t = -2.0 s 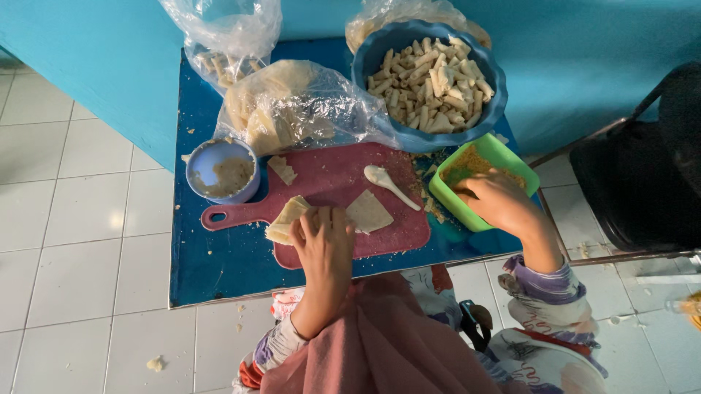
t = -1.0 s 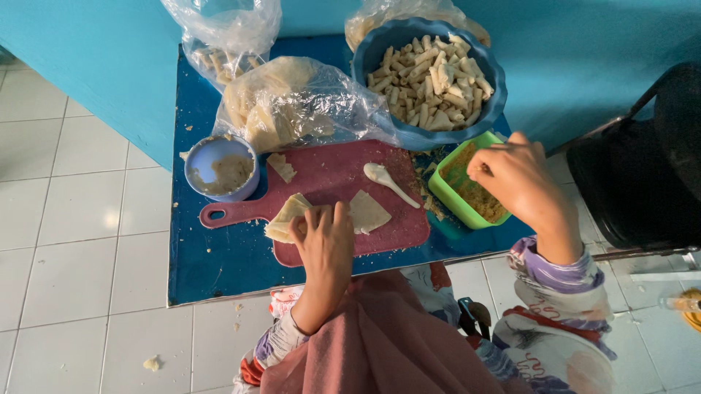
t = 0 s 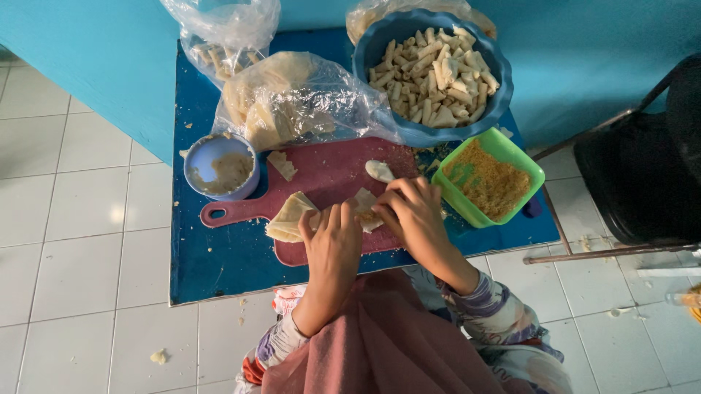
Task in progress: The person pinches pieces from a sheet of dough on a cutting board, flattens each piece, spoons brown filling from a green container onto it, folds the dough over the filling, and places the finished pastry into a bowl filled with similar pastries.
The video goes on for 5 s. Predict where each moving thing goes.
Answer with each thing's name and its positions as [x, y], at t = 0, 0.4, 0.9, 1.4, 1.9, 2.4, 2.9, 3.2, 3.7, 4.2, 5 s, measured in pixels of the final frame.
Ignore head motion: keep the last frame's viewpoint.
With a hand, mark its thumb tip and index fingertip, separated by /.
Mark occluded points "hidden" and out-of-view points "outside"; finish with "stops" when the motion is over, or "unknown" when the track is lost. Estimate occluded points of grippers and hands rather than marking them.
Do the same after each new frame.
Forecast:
thin dough wrapper: [367, 211] [369, 210] [367, 208] [364, 204] [363, 201] [365, 203] [366, 201] [363, 194] [358, 180] hidden hidden
left hand: [355, 219]/[350, 212] [358, 224]/[362, 214] [365, 220]/[359, 210] [361, 218]/[354, 214] [360, 207]/[354, 192] [356, 217]/[355, 209] [355, 219]/[360, 199] [350, 223]/[354, 186] [302, 228]/[299, 200] [300, 226]/[302, 217] [363, 237]/[353, 210]
right hand: [377, 209]/[382, 203] [385, 214]/[389, 207] [378, 225]/[370, 213] [372, 219]/[371, 210] [370, 213]/[369, 199] [377, 217]/[371, 205] [376, 219]/[370, 204] [378, 230]/[364, 201] [367, 177]/[363, 165] [331, 222]/[324, 208] [375, 214]/[372, 215]

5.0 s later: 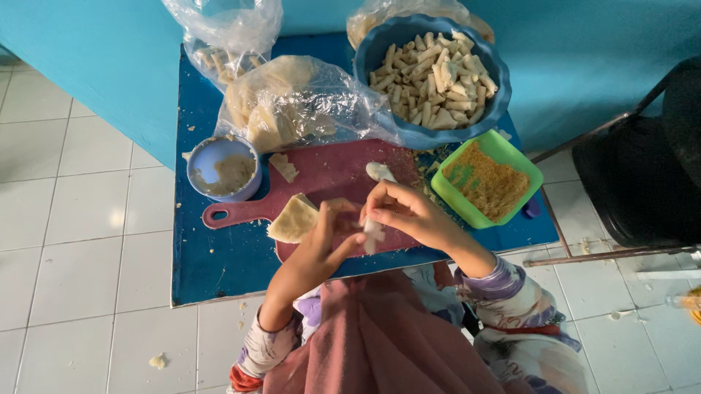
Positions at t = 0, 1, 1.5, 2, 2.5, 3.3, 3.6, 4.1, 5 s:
white plastic spoon: [388, 178] [389, 182] [387, 179] [385, 196] [390, 173] [385, 177] stops
thin dough wrapper: [372, 232] [384, 214] [384, 214] [383, 219] [376, 218] stops
left hand: [364, 238]/[354, 211] [366, 231]/[361, 211] [364, 237]/[372, 218] [359, 241]/[365, 226] [359, 247]/[365, 226] [351, 234]/[348, 228] [352, 232]/[349, 225] [350, 232]/[342, 218] [354, 233]/[344, 217]
right hand: [375, 216]/[373, 217] [405, 202]/[409, 189] [392, 190]/[392, 168] [395, 210]/[379, 196] [399, 189]/[391, 177] [474, 201]/[471, 199] [474, 199]/[474, 195] [474, 180]/[481, 183] [372, 225]/[368, 217]

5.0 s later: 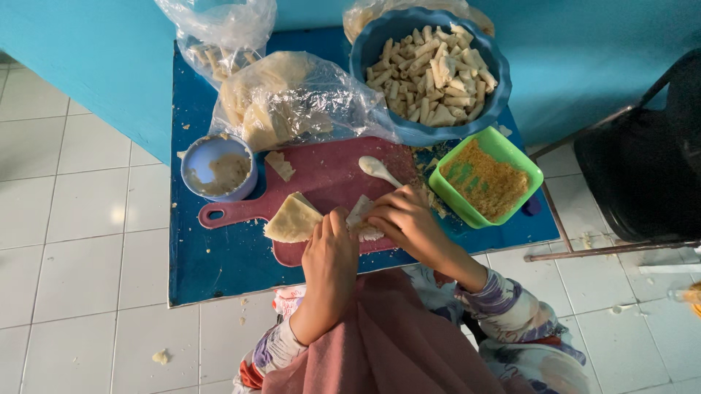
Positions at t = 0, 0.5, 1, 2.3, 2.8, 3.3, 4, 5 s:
left hand: [352, 231]/[342, 215] [361, 229]/[355, 220] [369, 227]/[360, 211] [364, 218]/[357, 212] [354, 224]/[359, 213] [359, 227]/[362, 214] [355, 227]/[361, 207] [320, 226]/[307, 213]
right hand: [370, 223]/[367, 215] [389, 220]/[393, 215] [372, 225]/[373, 211] [372, 218]/[372, 209] [374, 223]/[369, 212] [371, 224]/[370, 211] [379, 216]/[372, 203] [409, 135]/[421, 88]

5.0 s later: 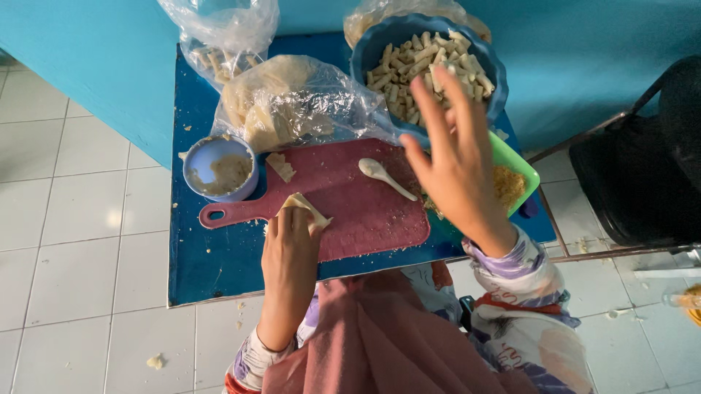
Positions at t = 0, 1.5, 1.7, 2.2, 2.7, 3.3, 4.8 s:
left hand: [319, 227]/[307, 215] [375, 225]/[371, 212] [358, 243]/[366, 215] [360, 238]/[367, 213] [341, 226]/[339, 208] [358, 217]/[344, 203] [370, 224]/[353, 211]
right hand: [408, 137]/[420, 91] [393, 192]/[384, 173] [397, 204]/[376, 188] [387, 187]/[380, 171] [459, 172]/[466, 159] [458, 189]/[454, 182] [385, 212]/[388, 203]

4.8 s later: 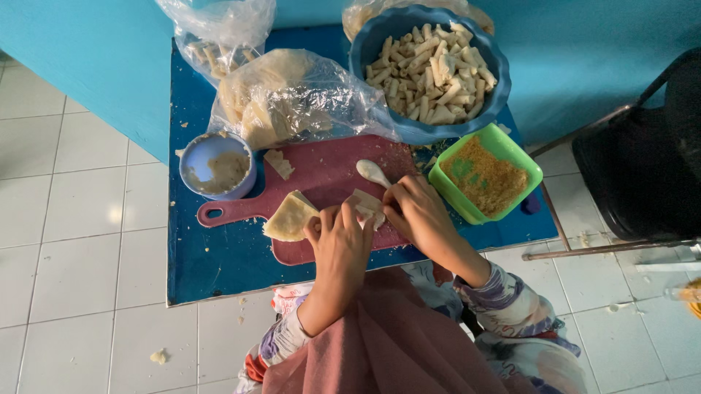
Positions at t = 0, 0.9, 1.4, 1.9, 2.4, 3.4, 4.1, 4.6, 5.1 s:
thin dough wrapper: [367, 209] [364, 204] [362, 201] [362, 202] [362, 199] [354, 198] hidden hidden hidden
left hand: [371, 221]/[353, 208] [359, 230]/[363, 216] [357, 206]/[352, 202] [355, 219]/[355, 209] [357, 218]/[356, 203] [300, 221]/[299, 195] [305, 221]/[301, 217] [300, 218]/[292, 216] [283, 212]/[277, 204]
right hand: [385, 209]/[389, 200] [376, 232]/[374, 219] [371, 213]/[367, 200] [370, 215]/[363, 200] [375, 216]/[365, 198] [361, 203]/[355, 192] [328, 238]/[313, 224] [323, 231]/[314, 218] [328, 227]/[318, 217]

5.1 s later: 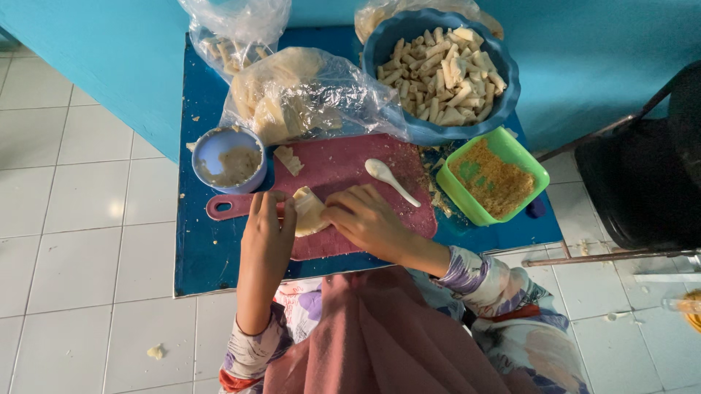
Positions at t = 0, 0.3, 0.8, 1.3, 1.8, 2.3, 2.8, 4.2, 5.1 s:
white plastic spoon: [389, 178] [389, 178] [389, 178] [380, 192] [399, 159] stops
thin dough wrapper: [302, 205] [270, 202] [377, 199] [374, 206] [377, 206] [377, 206] [377, 206] [373, 208] [371, 205]
left hand: [290, 208]/[284, 200] [243, 191]/[243, 187] [386, 211]/[380, 204] [379, 235]/[385, 214] [379, 234]/[382, 217] [354, 222]/[346, 217] [363, 222]/[354, 206] [358, 213]/[349, 195] [375, 223]/[364, 213]
right hand: [334, 224]/[325, 215] [335, 227]/[324, 216] [396, 186]/[397, 161] [398, 205]/[375, 189] [403, 177]/[393, 159] [465, 179]/[469, 153] [465, 190]/[459, 177] [389, 206]/[394, 198] [380, 228]/[373, 215]

